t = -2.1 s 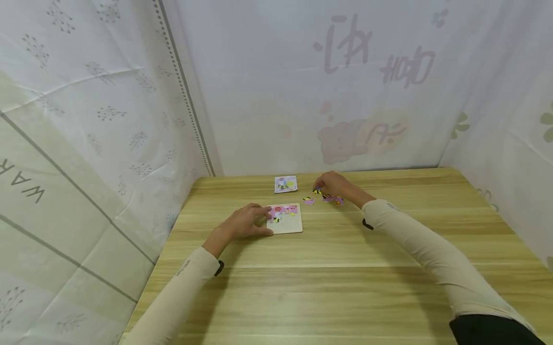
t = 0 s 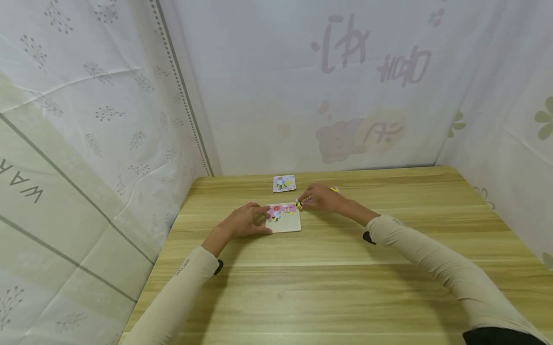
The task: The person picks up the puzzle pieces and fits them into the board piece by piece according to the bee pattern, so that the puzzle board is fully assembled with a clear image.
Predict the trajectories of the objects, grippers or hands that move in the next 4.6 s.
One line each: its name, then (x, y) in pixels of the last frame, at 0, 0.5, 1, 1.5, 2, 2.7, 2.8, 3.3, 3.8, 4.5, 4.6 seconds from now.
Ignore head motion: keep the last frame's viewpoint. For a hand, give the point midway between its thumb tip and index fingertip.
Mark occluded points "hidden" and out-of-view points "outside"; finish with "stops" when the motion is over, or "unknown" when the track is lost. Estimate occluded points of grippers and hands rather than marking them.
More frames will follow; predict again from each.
black and yellow bee body puzzle piece: (300, 205) (294, 212) (286, 218) stops
right hand: (296, 206) (290, 212) (282, 218) (278, 220) (277, 220) (287, 213) (292, 209) (320, 190) (330, 189) stops

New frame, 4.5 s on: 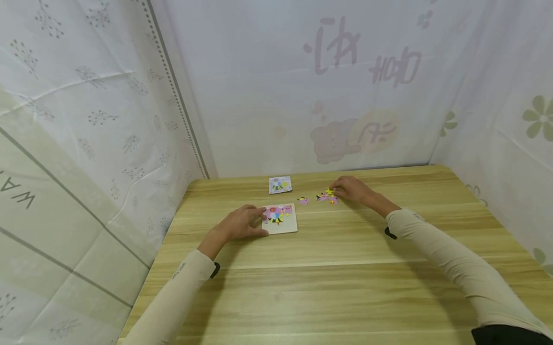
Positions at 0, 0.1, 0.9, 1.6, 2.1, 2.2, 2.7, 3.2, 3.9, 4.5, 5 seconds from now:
yellow bee face puzzle piece: (329, 192) (329, 192) (315, 195) (302, 204) (295, 209) (294, 210) (288, 216) stops
right hand: (327, 192) (327, 192) (313, 198) (300, 206) (294, 211) (293, 212) (286, 218) (282, 220) (282, 221) (287, 211) (298, 204)

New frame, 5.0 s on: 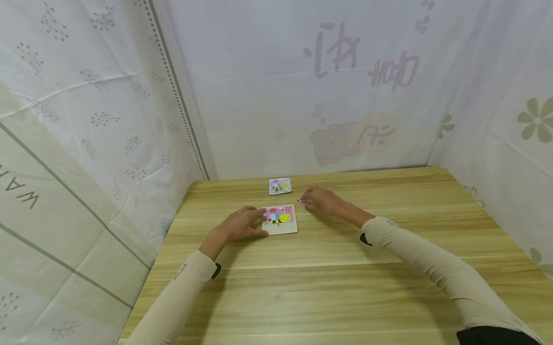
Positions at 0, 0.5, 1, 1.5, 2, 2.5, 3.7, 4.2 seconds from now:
pink puzzle piece with striped bee tail: (303, 201) (302, 203) (302, 207) (297, 209) (289, 214) (280, 220) (270, 224) (269, 227)
right hand: (298, 205) (297, 204) (296, 208) (291, 210) (283, 216) (274, 222) (263, 232) (264, 231)

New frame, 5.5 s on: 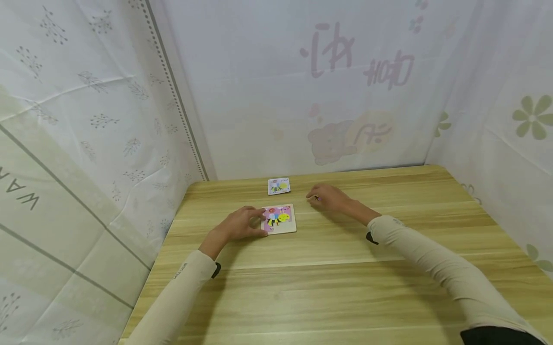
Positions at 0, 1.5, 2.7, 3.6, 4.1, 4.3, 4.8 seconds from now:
pink puzzle piece with black marking: (315, 197) (304, 208) (285, 221) (279, 225) stops
right hand: (304, 202) (300, 209) (278, 224) (271, 228) stops

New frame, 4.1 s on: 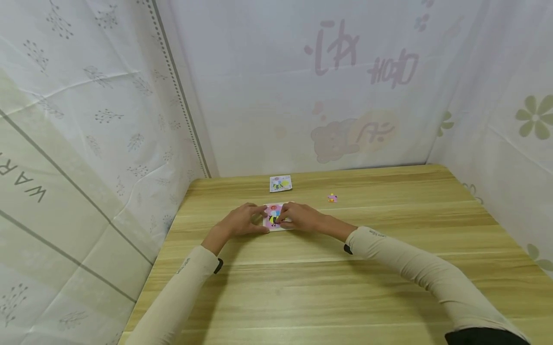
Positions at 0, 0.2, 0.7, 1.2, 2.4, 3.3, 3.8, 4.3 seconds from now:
pink puzzle piece with yellow and orange spots: (333, 197) (333, 197) (333, 197) (333, 197) hidden (332, 198) (323, 202) (312, 209)
right hand: (273, 226) (273, 226) (273, 227) (279, 225) (316, 207) (326, 201) (317, 205) (306, 211)

